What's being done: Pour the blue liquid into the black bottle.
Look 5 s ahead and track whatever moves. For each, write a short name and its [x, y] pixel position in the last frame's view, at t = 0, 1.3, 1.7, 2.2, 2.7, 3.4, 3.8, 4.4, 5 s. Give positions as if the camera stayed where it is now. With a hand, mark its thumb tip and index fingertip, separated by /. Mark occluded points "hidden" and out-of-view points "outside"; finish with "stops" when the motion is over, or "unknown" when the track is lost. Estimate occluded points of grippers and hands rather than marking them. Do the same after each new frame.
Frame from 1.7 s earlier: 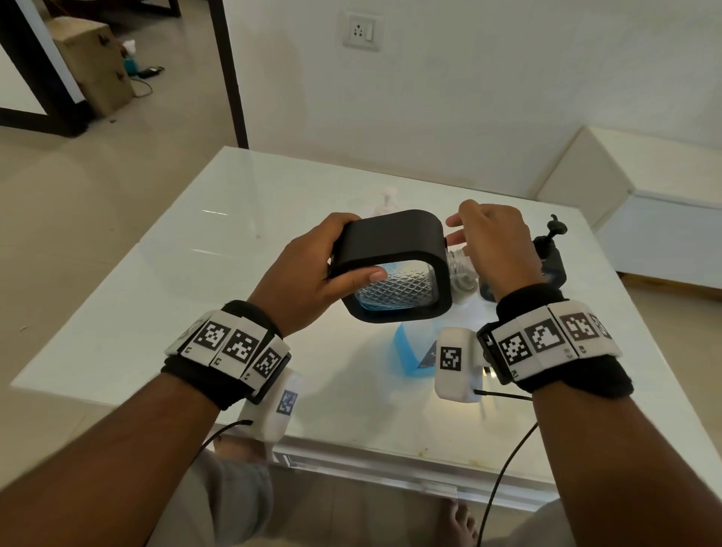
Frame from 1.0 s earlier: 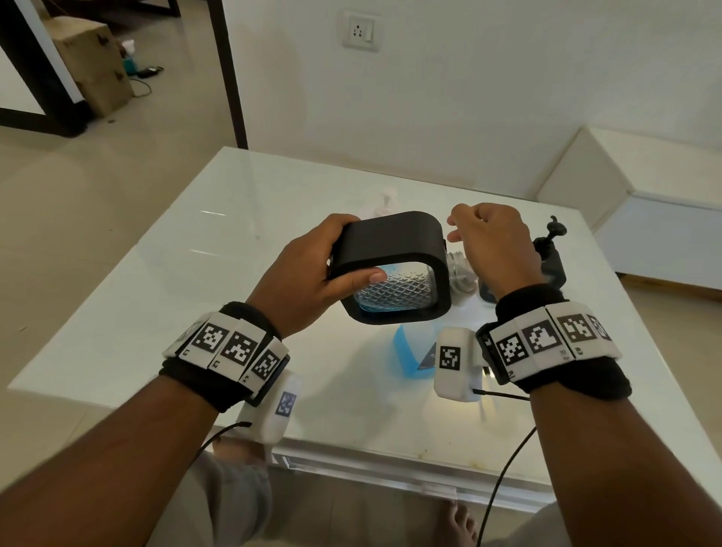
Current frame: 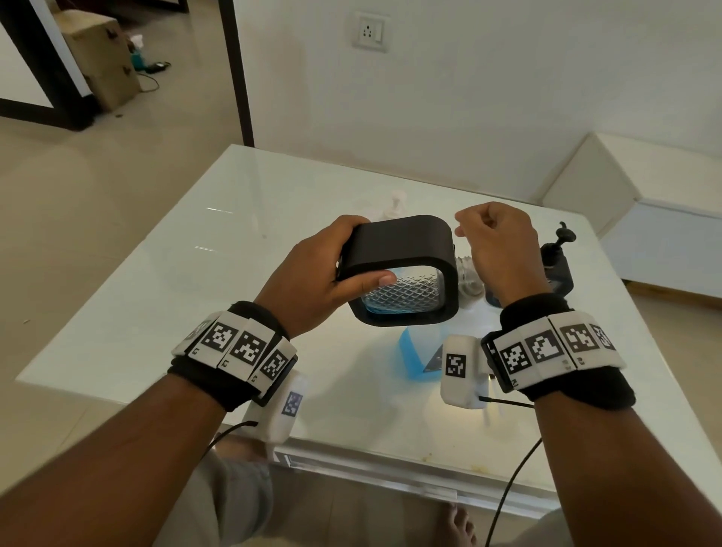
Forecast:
right hand: [461, 209]/[451, 218] [472, 206]/[465, 217] [470, 213]/[458, 222] [472, 218]/[460, 227] [468, 214]/[457, 225] [474, 224]/[450, 235] [468, 223]/[447, 237] stops

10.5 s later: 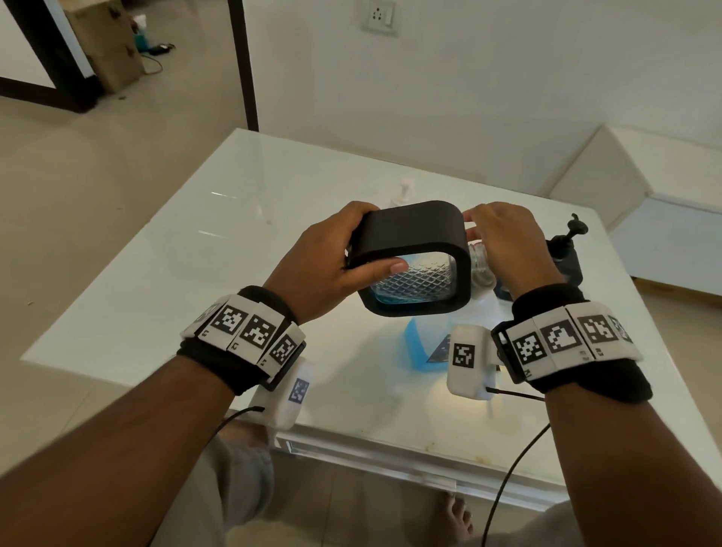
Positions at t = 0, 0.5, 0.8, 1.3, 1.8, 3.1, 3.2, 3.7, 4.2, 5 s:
right hand: [474, 207]/[452, 221] [475, 200]/[455, 217] [477, 207]/[467, 208] [481, 202]/[484, 193] [484, 200]/[499, 187] [484, 208]/[484, 194] [483, 202]/[485, 190] [480, 215]/[473, 197] [485, 211]/[469, 196] [480, 216]/[460, 206]

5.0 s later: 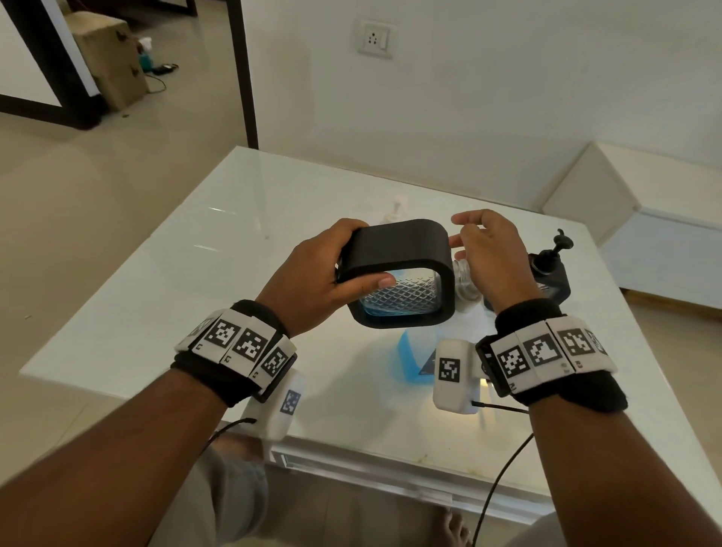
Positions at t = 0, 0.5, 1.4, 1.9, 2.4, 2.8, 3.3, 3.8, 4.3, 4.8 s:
right hand: [468, 233]/[449, 223] [466, 217]/[455, 218] [462, 223]/[447, 225] [460, 223]/[442, 231] [461, 223]/[446, 232] [458, 233]/[438, 239] [460, 228]/[439, 237] [457, 222]/[450, 233] [465, 229]/[450, 229] [472, 206]/[445, 224]

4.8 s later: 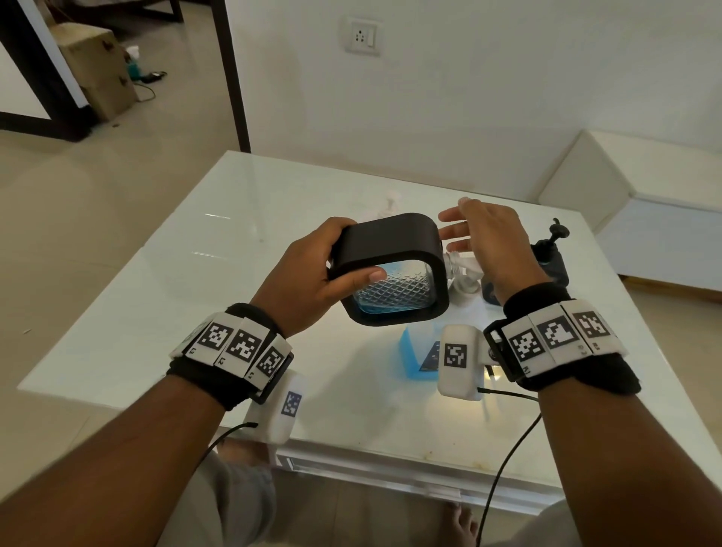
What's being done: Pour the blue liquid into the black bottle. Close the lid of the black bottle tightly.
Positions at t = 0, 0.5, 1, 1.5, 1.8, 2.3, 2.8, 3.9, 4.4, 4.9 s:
black-framed soap dispenser bottle: [390, 270] [376, 258] [366, 262] [352, 290] [353, 303] [355, 303] [357, 311] [355, 323] [353, 329] [353, 332]
black pump lid: hidden hidden hidden hidden hidden hidden hidden [483, 345] [494, 320] [539, 277]
left hand: [377, 265]/[364, 232] [351, 251]/[340, 230] [338, 277]/[332, 250] [330, 295]/[327, 245] [330, 308]/[330, 264] [331, 305]/[331, 265] [332, 309]/[333, 274] [331, 332]/[333, 293] [327, 340]/[330, 300] [324, 343]/[329, 304]
right hand: [465, 199]/[439, 219] [410, 269]/[405, 235] [382, 257]/[379, 214] [354, 279]/[356, 241] [353, 295]/[365, 264] [354, 297]/[364, 261] [422, 219]/[425, 208] [478, 326]/[489, 335] [484, 310]/[495, 311] [546, 262]/[528, 263]

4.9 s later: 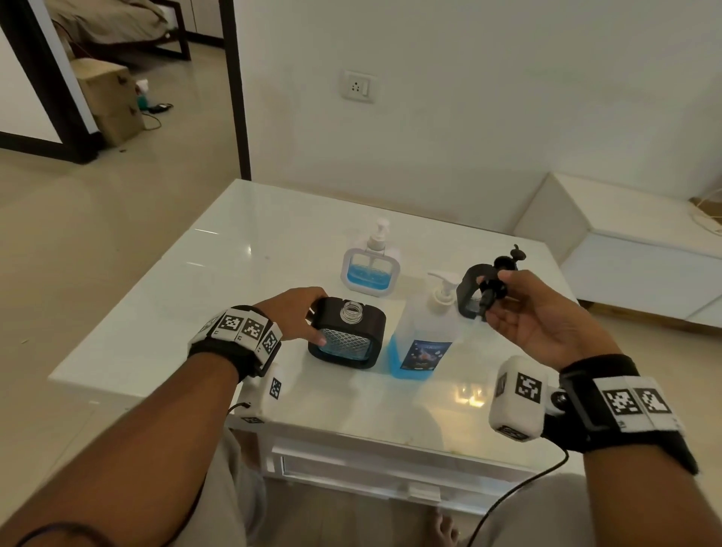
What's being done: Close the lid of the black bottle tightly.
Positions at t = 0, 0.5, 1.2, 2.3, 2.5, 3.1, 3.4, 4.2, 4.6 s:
black pump lid: [495, 285] [413, 246] [379, 255] [354, 306] stops
right hand: [499, 273]/[488, 275] [407, 245]/[415, 234] [371, 264]/[384, 247] [341, 318]/[362, 300] [345, 319]/[356, 286] [347, 317]/[359, 297] [340, 315]/[363, 289] [351, 319]/[354, 294] [345, 319]/[351, 288]

